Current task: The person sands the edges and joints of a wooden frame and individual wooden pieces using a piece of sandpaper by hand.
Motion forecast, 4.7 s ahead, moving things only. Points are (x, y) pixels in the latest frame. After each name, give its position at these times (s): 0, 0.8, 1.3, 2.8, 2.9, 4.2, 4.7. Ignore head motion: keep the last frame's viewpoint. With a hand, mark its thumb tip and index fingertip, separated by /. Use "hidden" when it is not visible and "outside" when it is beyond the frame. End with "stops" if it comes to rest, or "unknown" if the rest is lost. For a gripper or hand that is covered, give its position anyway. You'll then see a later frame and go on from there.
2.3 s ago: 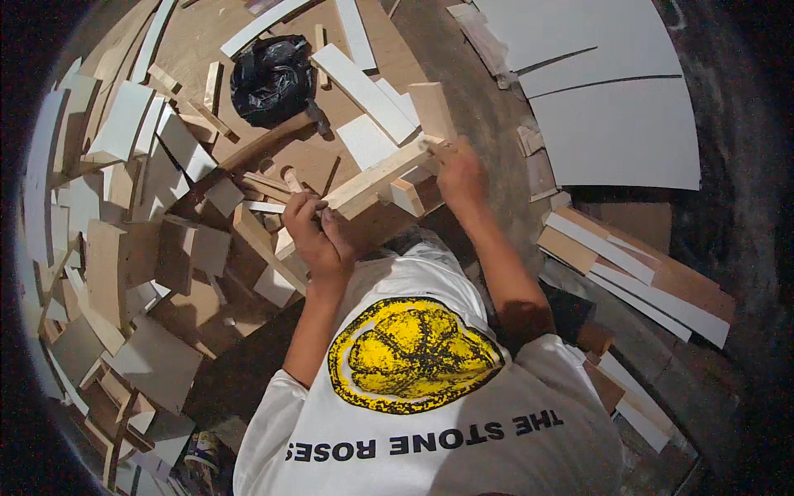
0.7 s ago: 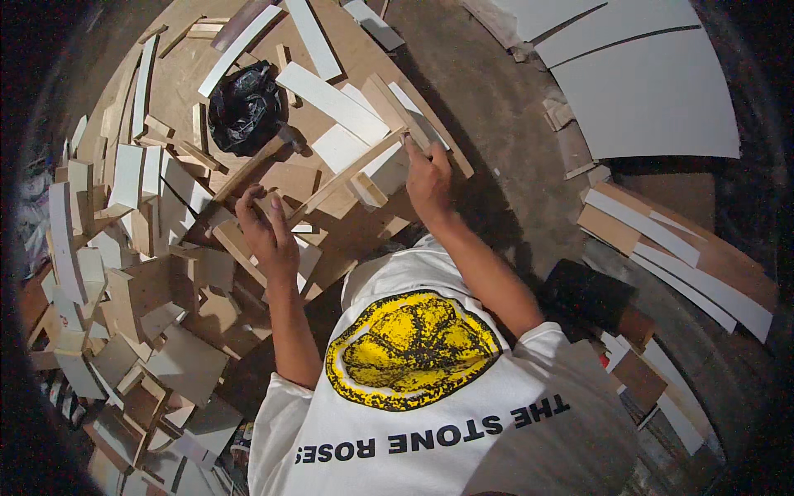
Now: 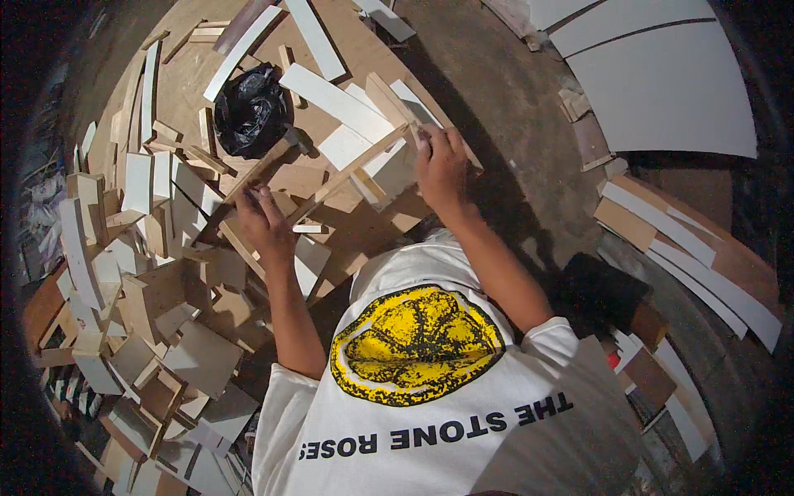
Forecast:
wooden shelf frame with white panels: (346, 172) (342, 175) (339, 176) (310, 185) (307, 185) (306, 208) (313, 208)
folded piece of sandpaper: (422, 134) (415, 128) (415, 141) (432, 84) (429, 82) (446, 126) (430, 109)
left hand: (261, 189)/(258, 181) (266, 187)/(261, 178) (264, 188)/(260, 177) (265, 270)/(242, 270) (267, 273)/(243, 271) (240, 288)/(240, 277) (232, 262)/(233, 258)
right hand: (420, 147)/(425, 129) (408, 136)/(412, 120) (416, 146)/(418, 137) (410, 107)/(432, 106) (407, 105)/(431, 103) (420, 131)/(444, 135) (405, 122)/(431, 124)

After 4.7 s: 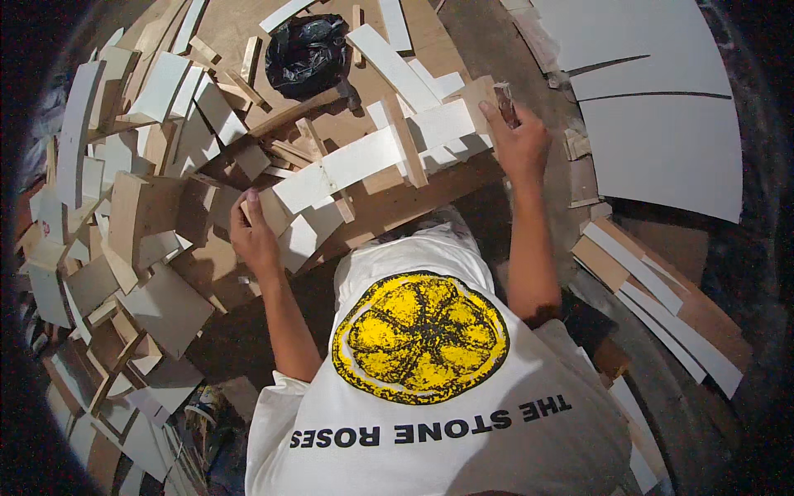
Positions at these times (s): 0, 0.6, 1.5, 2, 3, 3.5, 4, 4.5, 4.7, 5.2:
wooden shelf frame with white panels: (370, 156) (364, 158) (363, 151) (365, 131) (366, 126) (356, 109) (355, 98) (341, 98) (340, 98) (335, 94)
folded piece of sandpaper: (505, 103) (516, 100) (511, 116) (488, 85) (462, 90) (462, 88) (450, 77) (380, 67) (374, 67) (364, 49)
left hand: (251, 194)/(249, 193) (260, 222)/(250, 209) (270, 223)/(241, 192) (257, 198)/(226, 179) (320, 191)/(304, 174) (303, 143)/(286, 135) (296, 119)/(285, 120) (299, 114)/(288, 120) (304, 115)/(294, 119) (308, 119)/(294, 120)
right hand: (483, 106)/(498, 116) (486, 101)/(505, 107) (493, 118)/(507, 110) (470, 90)/(489, 64) (451, 101)/(455, 86) (469, 96)/(464, 82) (453, 83)/(447, 67) (396, 71)/(375, 60) (395, 70)/(375, 62) (378, 51)/(361, 44)

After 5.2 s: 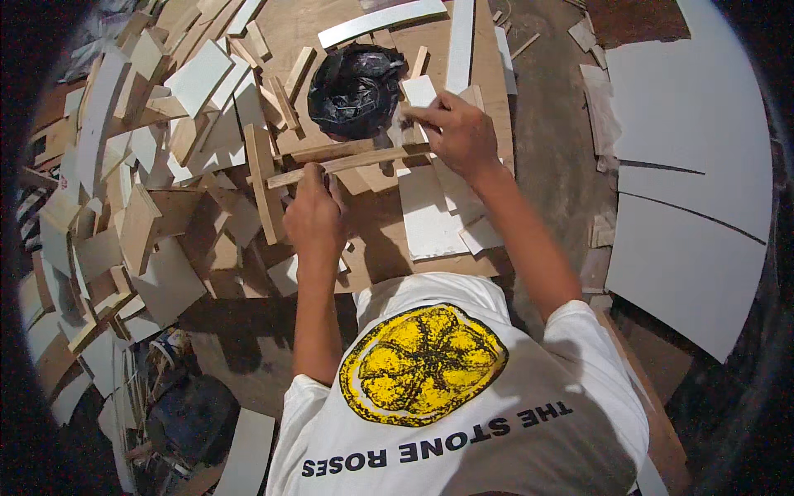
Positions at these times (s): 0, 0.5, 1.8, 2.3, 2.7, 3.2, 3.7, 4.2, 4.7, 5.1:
folded piece of sandpaper: (407, 118) (400, 111) (385, 91) (388, 89) (395, 89) (402, 107) (404, 125) (393, 99) (398, 82) (407, 135)
left hand: (329, 178)/(316, 174) (329, 180)/(319, 172) (330, 173)/(317, 154) (332, 180)/(321, 157) (331, 176)/(322, 155) (334, 181)/(315, 154) (331, 176)/(318, 155) (332, 171)/(322, 154) (334, 175)/(322, 154) (337, 174)/(315, 160)
right hand: (421, 125)/(405, 112) (420, 124)/(404, 111) (398, 93)/(392, 85) (398, 94)/(393, 87) (400, 92)/(396, 84) (406, 112)/(397, 106) (412, 124)/(399, 117) (407, 104)/(405, 97) (405, 87)/(402, 78) (414, 139)/(411, 126)

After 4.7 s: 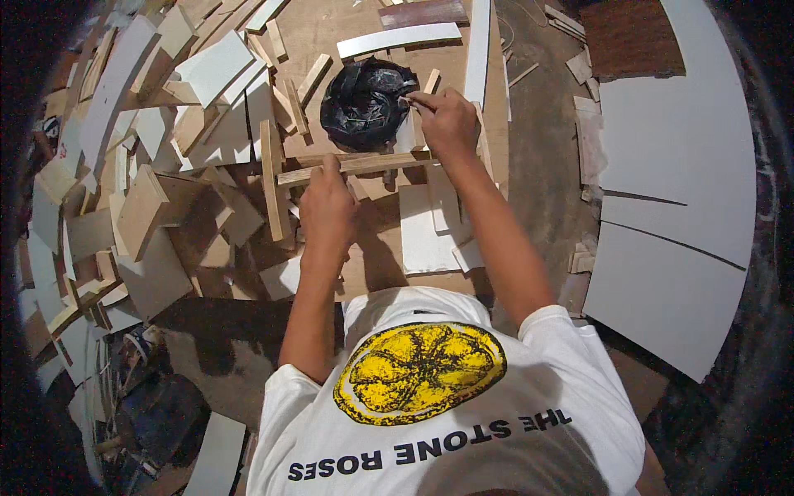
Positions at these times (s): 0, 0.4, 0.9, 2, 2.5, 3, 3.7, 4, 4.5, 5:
wooden shelf frame with white panels: (372, 164) (372, 169) (365, 173) (351, 182) (346, 182) (337, 177) (345, 179) (349, 178) stops
folded piece of sandpaper: (411, 102) (417, 153) (394, 182) (355, 217) (331, 168) (341, 192) (381, 188) (349, 207) stops
left hand: (342, 185)/(333, 163) (345, 183)/(325, 168) (308, 232)/(293, 213) (294, 214)/(280, 197) (290, 209)/(278, 192) stops
right hand: (417, 107)/(415, 99) (423, 158)/(420, 145) (399, 193)/(397, 175) (364, 228)/(357, 213) (355, 179)/(335, 162) (368, 190)/(336, 184) (390, 202)/(370, 186) (348, 217)/(352, 198) (356, 218)/(358, 203) (345, 211)/(349, 197)

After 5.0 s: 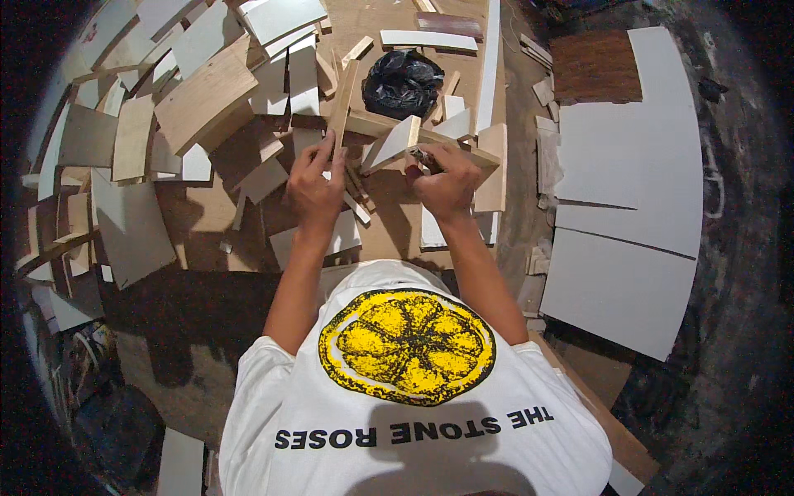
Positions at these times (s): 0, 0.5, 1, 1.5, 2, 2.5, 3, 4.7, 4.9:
wooden shelf frame with white panels: (416, 134) (415, 133) (411, 132) (435, 116) (449, 147) (494, 181) (523, 198) (446, 190) (433, 194)
folded piece of sandpaper: (422, 156) (449, 155) (431, 134) (532, 173) (511, 201) (521, 217) (580, 233) (540, 237) (515, 230)
left hand: (340, 154)/(331, 133) (342, 150)/(329, 129) (324, 161)/(334, 157) (385, 179)/(370, 144) (425, 242)/(417, 196) (479, 270)/(481, 228) (499, 274)/(503, 240) (463, 258)/(462, 239) (449, 247)/(445, 228)
right hand: (410, 159)/(418, 147) (425, 160)/(436, 146) (398, 152)/(423, 117) (487, 175)/(510, 139) (484, 208)/(490, 167) (509, 222)/(502, 200) (553, 232)/(567, 196) (527, 241)/(528, 220) (499, 238)/(494, 223)

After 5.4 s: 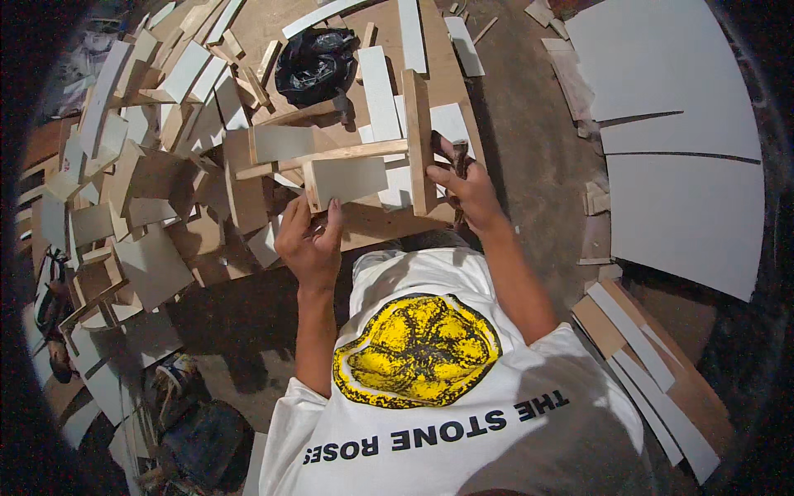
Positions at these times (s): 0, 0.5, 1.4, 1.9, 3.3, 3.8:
wooden shelf frame with white panels: (333, 157) (344, 123) (224, 144) (236, 146) (277, 165) (284, 190)
folded piece of sandpaper: (460, 157) (484, 137) (328, 117) (324, 167) (378, 193) (391, 194)
left hand: (333, 203)/(318, 187) (270, 208)/(276, 196) (227, 234)/(221, 208) (231, 231)/(229, 205) (256, 227)/(247, 188) (269, 244)/(228, 221)
right hand: (431, 168)/(430, 146) (424, 172)/(414, 90) (275, 181)/(257, 91) (262, 219)/(263, 112) (311, 214)/(318, 136) (328, 212)/(342, 143)

